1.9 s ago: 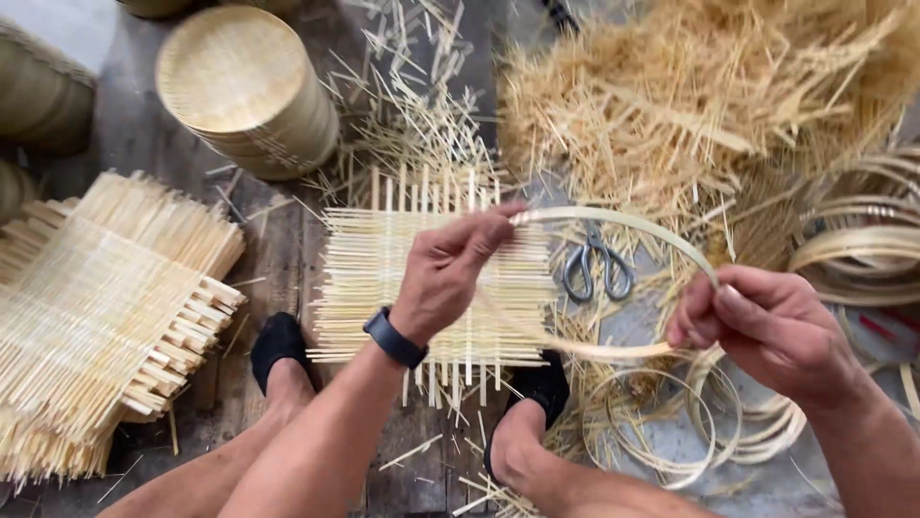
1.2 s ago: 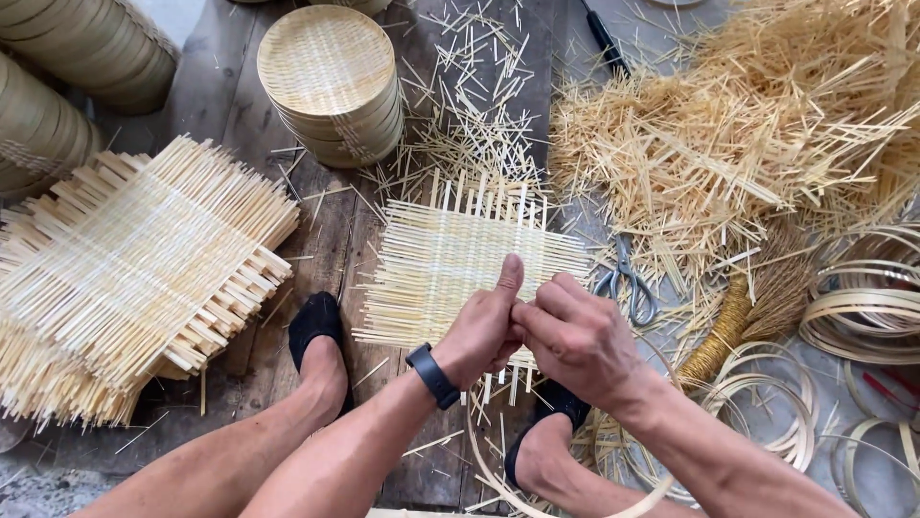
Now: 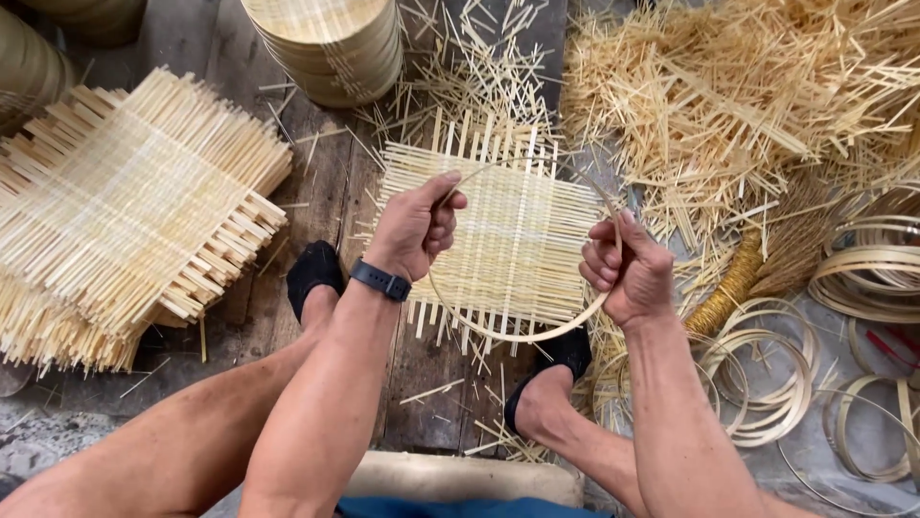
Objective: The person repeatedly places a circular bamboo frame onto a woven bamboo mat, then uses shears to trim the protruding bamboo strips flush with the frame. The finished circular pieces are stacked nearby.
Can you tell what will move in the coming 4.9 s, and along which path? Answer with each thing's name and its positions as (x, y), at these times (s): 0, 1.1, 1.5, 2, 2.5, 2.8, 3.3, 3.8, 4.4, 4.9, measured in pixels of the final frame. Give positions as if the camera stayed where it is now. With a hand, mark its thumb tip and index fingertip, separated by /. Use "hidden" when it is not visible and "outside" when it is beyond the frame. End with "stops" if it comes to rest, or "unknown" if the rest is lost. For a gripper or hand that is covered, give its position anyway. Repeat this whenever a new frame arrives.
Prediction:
woven bamboo mat: (496, 237) (496, 237) (496, 237) (496, 237) (489, 233) (493, 236) (483, 254) (503, 191) (491, 230) (521, 244)
circular bamboo frame: (523, 248) (477, 256) (480, 259) (482, 258) (486, 258) (488, 263) (482, 270) (494, 201) (467, 238) (497, 257)
grey metal shears: (629, 240) (629, 240) (629, 240) (629, 240) (629, 240) (629, 240) (629, 240) (629, 240) (611, 244) (599, 322)
round dark wooden mold: hidden hidden hidden hidden hidden hidden hidden (482, 273) (475, 230) (503, 252)
left hand: (450, 175)/(451, 200) (416, 243)/(410, 238) (421, 245)/(410, 240) (418, 247)/(413, 242) (490, 202)/(488, 189) (488, 200)/(491, 201) (486, 193)/(478, 217) (500, 221)/(483, 190) (493, 259)/(460, 190) (513, 292)/(510, 222)
right hand: (628, 215)/(598, 236) (540, 256)/(548, 251) (539, 257)/(546, 253) (542, 258)/(547, 253) (439, 322)/(444, 268) (442, 326)/(448, 269) (513, 206)/(510, 226) (687, 259)/(694, 273) (597, 282)/(623, 271) (591, 340)/(610, 333)

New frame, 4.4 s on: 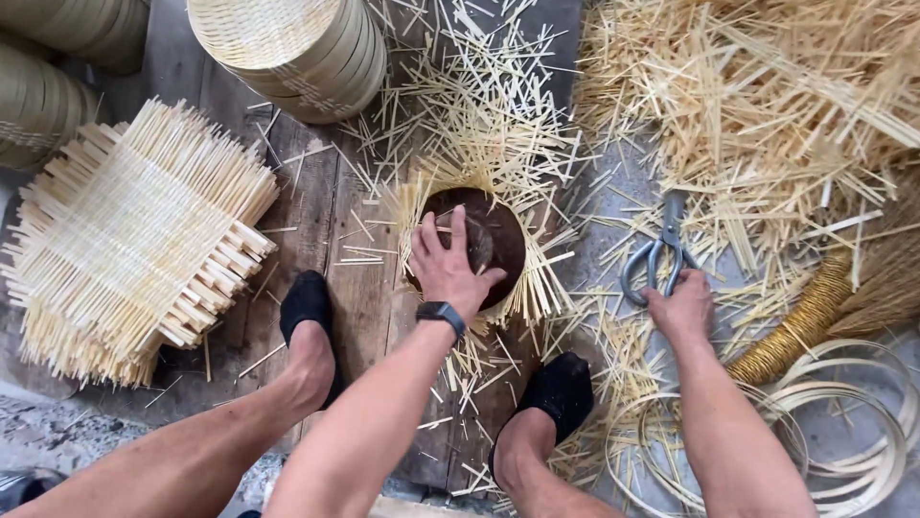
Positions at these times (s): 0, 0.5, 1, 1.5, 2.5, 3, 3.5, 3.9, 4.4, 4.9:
woven bamboo mat: (471, 256) (502, 277) (501, 283) (505, 299) (491, 284) (488, 284) (489, 282) (494, 280) (496, 278) (489, 285)
circular bamboo frame: (467, 252) (498, 274) (500, 280) (504, 295) (495, 284) (492, 285) (494, 282) (496, 283) (495, 282) (489, 285)
grey metal shears: (667, 245) (637, 342) (596, 285) (596, 290) (596, 282) (594, 281) (588, 267) (590, 275) (572, 266) (581, 273)
round dark wooden mold: (469, 248) (500, 272) (502, 278) (508, 294) (497, 284) (494, 284) (496, 282) (497, 282) (497, 282) (489, 284)
left hand: (499, 274)/(457, 200) (520, 311)/(511, 237) (520, 309)/(515, 246) (508, 330)/(534, 272) (514, 319)/(513, 248) (529, 313)/(469, 249) (524, 312)/(484, 244) (502, 320)/(503, 245) (516, 322)/(501, 244) (502, 321)/(501, 242)
right hand: (645, 291)/(682, 278) (622, 364)/(651, 357) (596, 304)/(630, 300) (609, 305)/(625, 293) (623, 308)/(633, 290) (606, 305)/(631, 285) (625, 287)/(634, 278) (600, 305)/(635, 296) (595, 294)/(615, 276) (607, 289)/(618, 282)

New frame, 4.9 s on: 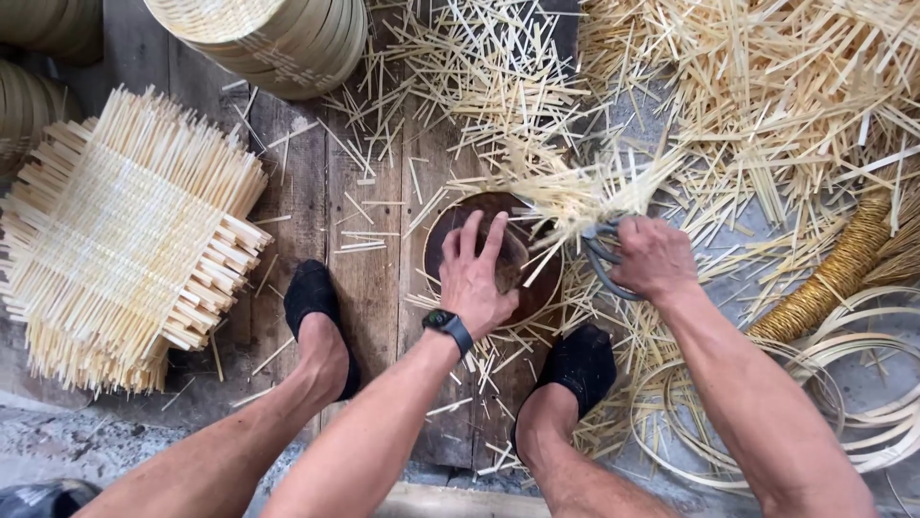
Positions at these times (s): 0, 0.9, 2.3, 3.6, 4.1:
woven bamboo mat: (493, 259) (500, 261) (518, 282) (497, 258) (459, 261)
circular bamboo frame: (493, 259) (500, 261) (518, 282) (500, 261) (459, 261)
grey metal shears: (592, 235) (623, 236) (707, 228) stops
round dark wooden mold: (493, 259) (501, 261) (516, 282) (526, 268) (634, 285)
left hand: (510, 295)/(502, 212) (503, 316)/(533, 245) (512, 200)/(499, 195) (476, 282)/(472, 253) (395, 217)/(411, 229)
right hand: (621, 249)/(633, 240) (622, 249)/(644, 263) (578, 266)/(589, 261) (546, 306)/(593, 244) (692, 318)/(665, 280)

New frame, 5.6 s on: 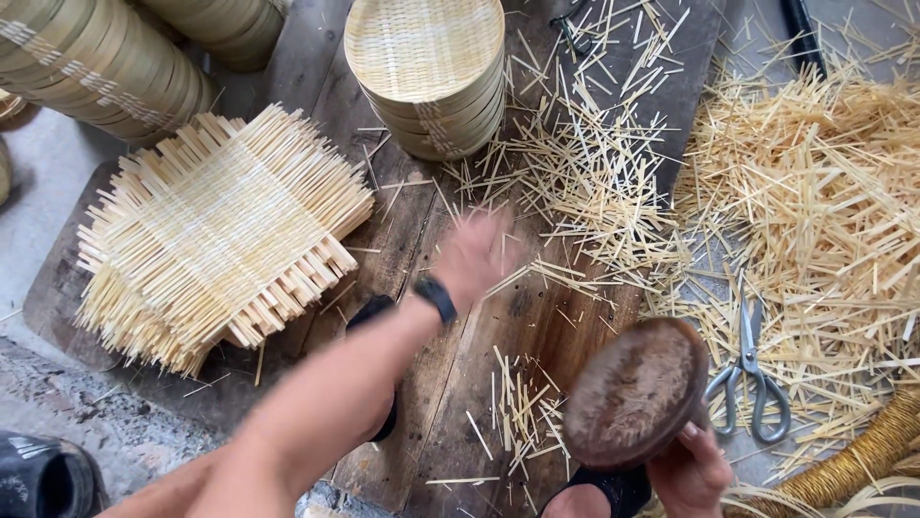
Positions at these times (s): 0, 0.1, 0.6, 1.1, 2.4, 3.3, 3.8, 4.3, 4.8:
round dark wooden mold: (635, 391) (601, 376) (576, 338) (570, 330) hidden hidden hidden hidden hidden
woven bamboo mat: (227, 227) (227, 227) (249, 206) (230, 190) (573, 323) (604, 348) stops
circular bamboo frame: hidden hidden hidden hidden hidden (848, 427) (684, 365) (645, 365) (611, 287)
left hand: (517, 242)/(507, 208) (550, 324)/(542, 326) (315, 250)/(343, 243) (267, 187)/(277, 182) (547, 403)/(598, 359) (709, 290)/(742, 314) (574, 257)/(569, 292) (577, 251)/(568, 278) (506, 231)/(509, 260)
right hand: (685, 422)/(677, 375) (674, 403)/(638, 359) (634, 374)/(620, 369) (640, 389)/(626, 388) (711, 416)/(703, 408) outside (847, 371)/(786, 404) (777, 363)/(723, 391) (745, 371)/(700, 399)

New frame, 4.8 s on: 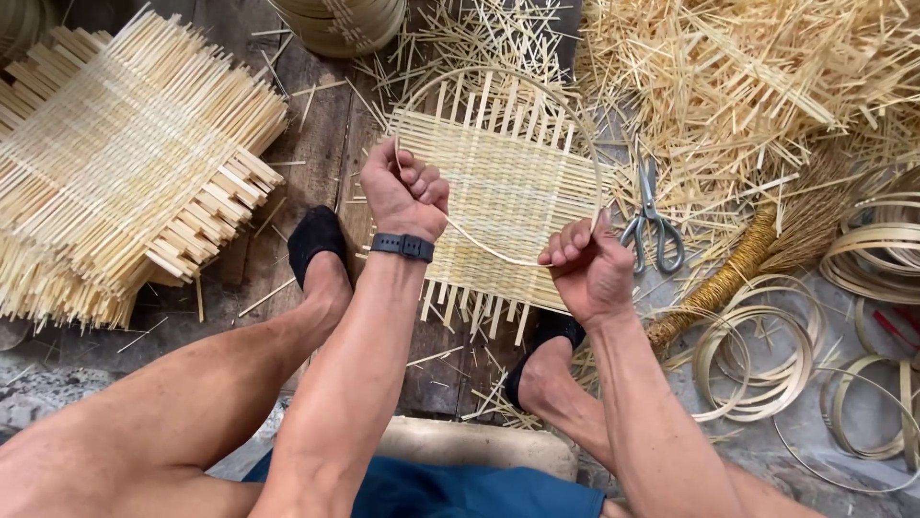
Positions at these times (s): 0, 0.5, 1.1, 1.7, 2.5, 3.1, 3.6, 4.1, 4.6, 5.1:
grey metal shears: (650, 219) (650, 219) (650, 219) (650, 219) (650, 219) (650, 219) (650, 219) (638, 238) (626, 275) (573, 243)
round dark wooden mold: hidden hidden hidden hidden hidden hidden hidden (490, 241) (504, 219) (514, 233)
woven bamboo mat: (496, 204) (496, 204) (496, 204) (496, 204) (517, 196) (491, 247) (504, 211) (496, 249) (504, 230) (512, 236)
circular bamboo frame: (496, 165) (488, 219) (489, 229) (493, 224) (511, 230) (492, 260) (500, 216) (490, 242) (502, 221) (512, 233)
left hand: (389, 135)/(398, 161) (419, 189)/(414, 190) (427, 221)/(422, 211) (428, 220)/(427, 214) (505, 171)/(512, 168) (492, 178)/(485, 190) (522, 196)/(508, 167) (436, 258)/(442, 242) (512, 256)/(525, 192) (527, 268)/(533, 195)
right hand: (610, 210)/(583, 242) (556, 232)/(559, 225) (553, 234)/(559, 228) (554, 240)/(558, 235) (467, 290)/(466, 244) (518, 183)/(511, 190) (729, 249)/(731, 254) (618, 278)/(644, 264) (605, 303)/(613, 299) (589, 272)/(602, 260)

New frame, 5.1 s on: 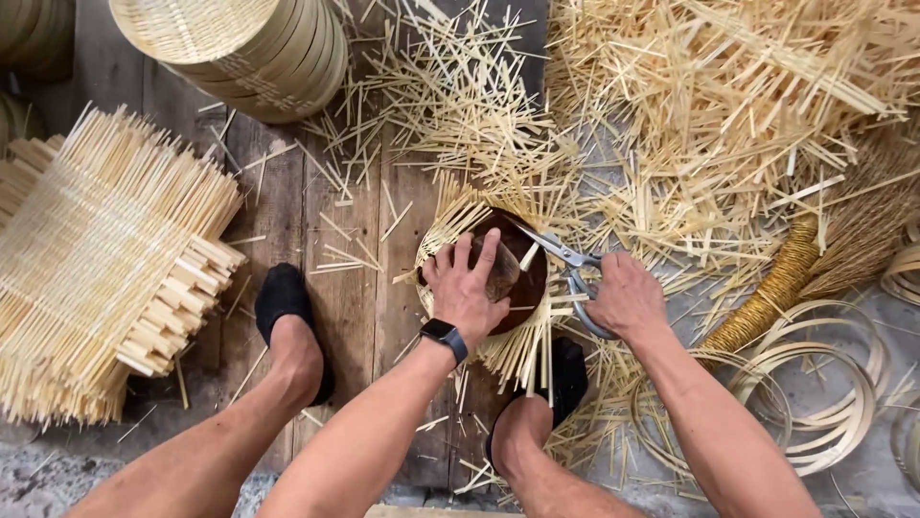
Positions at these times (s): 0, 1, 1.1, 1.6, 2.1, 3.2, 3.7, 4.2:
grey metal shears: (572, 260) (578, 269) (574, 257) (573, 263) (576, 265) (558, 258) (571, 270) (553, 263)
round dark wooden mold: (486, 270) (476, 282) (479, 273) (478, 280) (475, 287) stops
woven bamboo mat: (486, 273) (469, 284) (471, 276) (473, 277) (471, 283) (471, 288) stops
circular bamboo frame: (484, 270) (476, 282) (479, 273) (477, 280) (475, 287) stops
left hand: (507, 307)/(495, 229) (515, 302)/(441, 252) (510, 298)/(453, 240) (509, 308)/(465, 241) (492, 327)/(493, 249) (489, 327)/(490, 264) (500, 322)/(462, 234) (478, 336)/(498, 263)
right hand: (591, 294)/(608, 276) (589, 282)/(617, 269) (582, 279)/(606, 258) (595, 288)/(607, 265) (607, 271)/(622, 270) (582, 281)/(598, 262) (596, 279)/(608, 270) (565, 282)/(594, 259)

